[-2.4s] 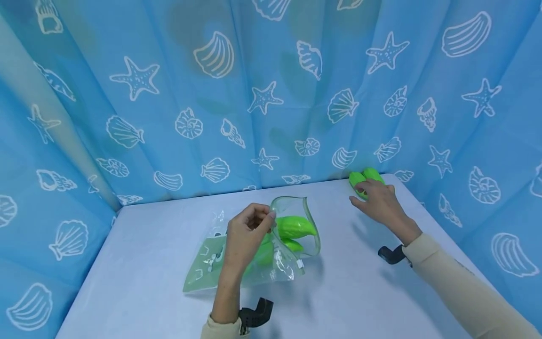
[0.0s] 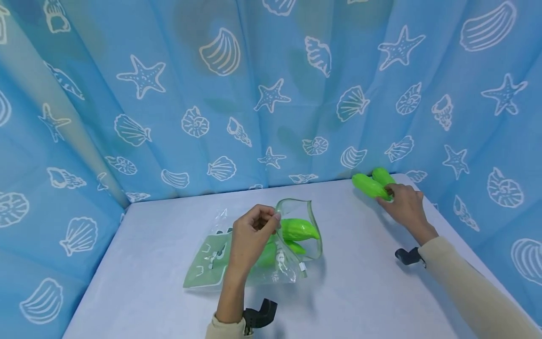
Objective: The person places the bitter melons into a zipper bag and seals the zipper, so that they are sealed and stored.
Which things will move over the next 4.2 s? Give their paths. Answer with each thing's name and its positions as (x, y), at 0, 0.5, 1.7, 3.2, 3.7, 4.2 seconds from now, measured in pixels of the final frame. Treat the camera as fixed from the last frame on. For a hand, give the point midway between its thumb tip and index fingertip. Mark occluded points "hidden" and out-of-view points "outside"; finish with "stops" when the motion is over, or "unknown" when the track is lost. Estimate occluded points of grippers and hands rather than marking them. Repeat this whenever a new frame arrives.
green bitter melon: (371, 187) (358, 189) (332, 209) (316, 223) (295, 233) (293, 233)
right hand: (381, 194) (372, 197) (349, 214) (335, 224) (307, 230) (320, 218)

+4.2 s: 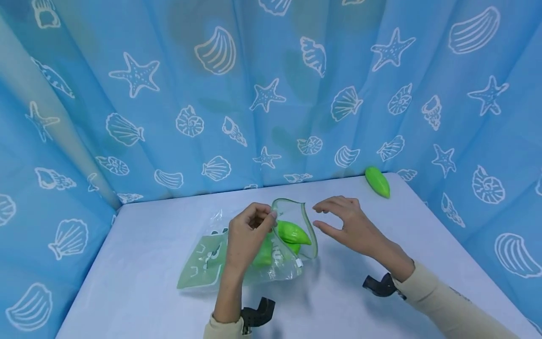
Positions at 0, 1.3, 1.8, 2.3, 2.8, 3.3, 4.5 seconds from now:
green bitter melon: (378, 182) (377, 179) (375, 178) (375, 177) (377, 179) (379, 176) (341, 188)
right hand: (316, 216) (378, 181) (376, 183) (378, 185) (383, 188) (385, 185) (355, 195)

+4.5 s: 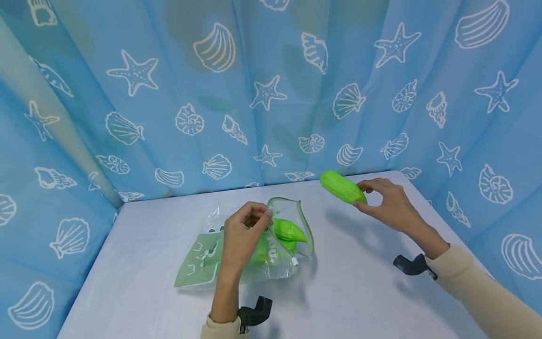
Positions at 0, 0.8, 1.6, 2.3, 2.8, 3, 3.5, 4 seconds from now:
clear zipper bag with green trim: (249, 247) (248, 247) (249, 249) (250, 252) (250, 251) (258, 252) (273, 255) (282, 253)
green bitter melon: (343, 188) (316, 209) (294, 219) (285, 223) hidden hidden hidden hidden
right hand: (357, 195) (334, 213) (307, 219) (291, 216) (304, 196) (305, 200) (313, 207) (318, 221)

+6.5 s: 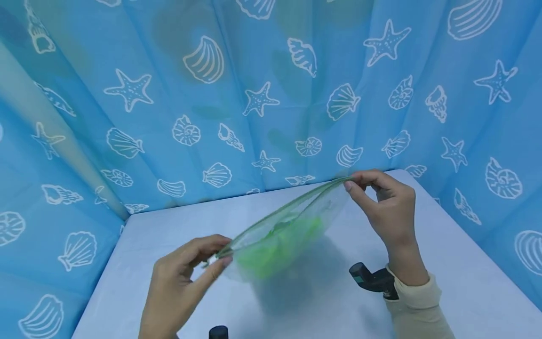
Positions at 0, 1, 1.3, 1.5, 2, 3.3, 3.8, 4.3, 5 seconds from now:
clear zipper bag with green trim: (281, 236) (285, 217) (289, 232) (290, 232) (290, 233) (285, 232) (283, 231) stops
left hand: (237, 243) (240, 198) (262, 206) (267, 208) (268, 211) (256, 208) (251, 207) (246, 206) (244, 204)
right hand: (350, 183) (288, 198) (269, 207) (269, 209) (272, 212) (277, 211) (278, 209) stops

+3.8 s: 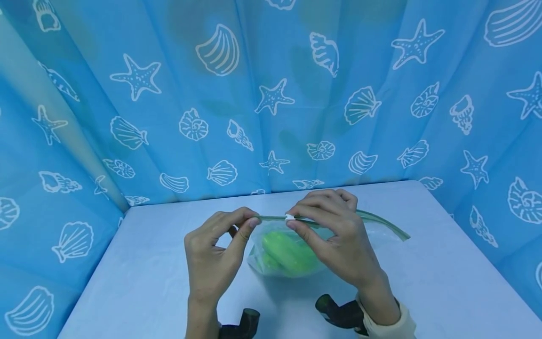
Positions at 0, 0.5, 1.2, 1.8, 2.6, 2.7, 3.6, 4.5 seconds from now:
left hand: (261, 215) (257, 213) (254, 211) (251, 210) (244, 210) (244, 210) (248, 210) (235, 206)
right hand: (292, 220) (292, 220) (292, 216) (294, 216) (297, 216) (298, 215) (294, 216) (317, 209)

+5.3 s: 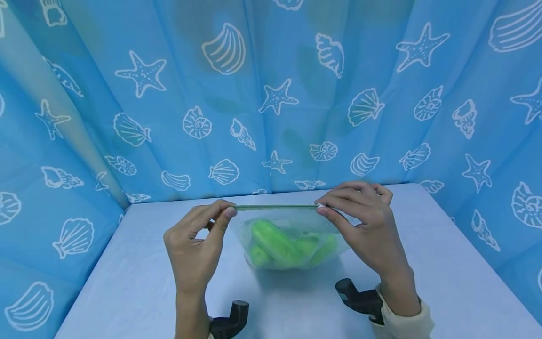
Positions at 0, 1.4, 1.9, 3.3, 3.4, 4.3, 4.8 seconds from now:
clear zipper bag with green trim: (292, 236) (285, 230) (282, 229) (273, 227) (274, 227) (275, 236) (285, 214)
left hand: (238, 205) (217, 202) (212, 201) (205, 201) (205, 201) (214, 209) (226, 157)
right hand: (320, 208) (348, 200) (352, 198) (350, 193) (349, 192) (349, 204) (354, 159)

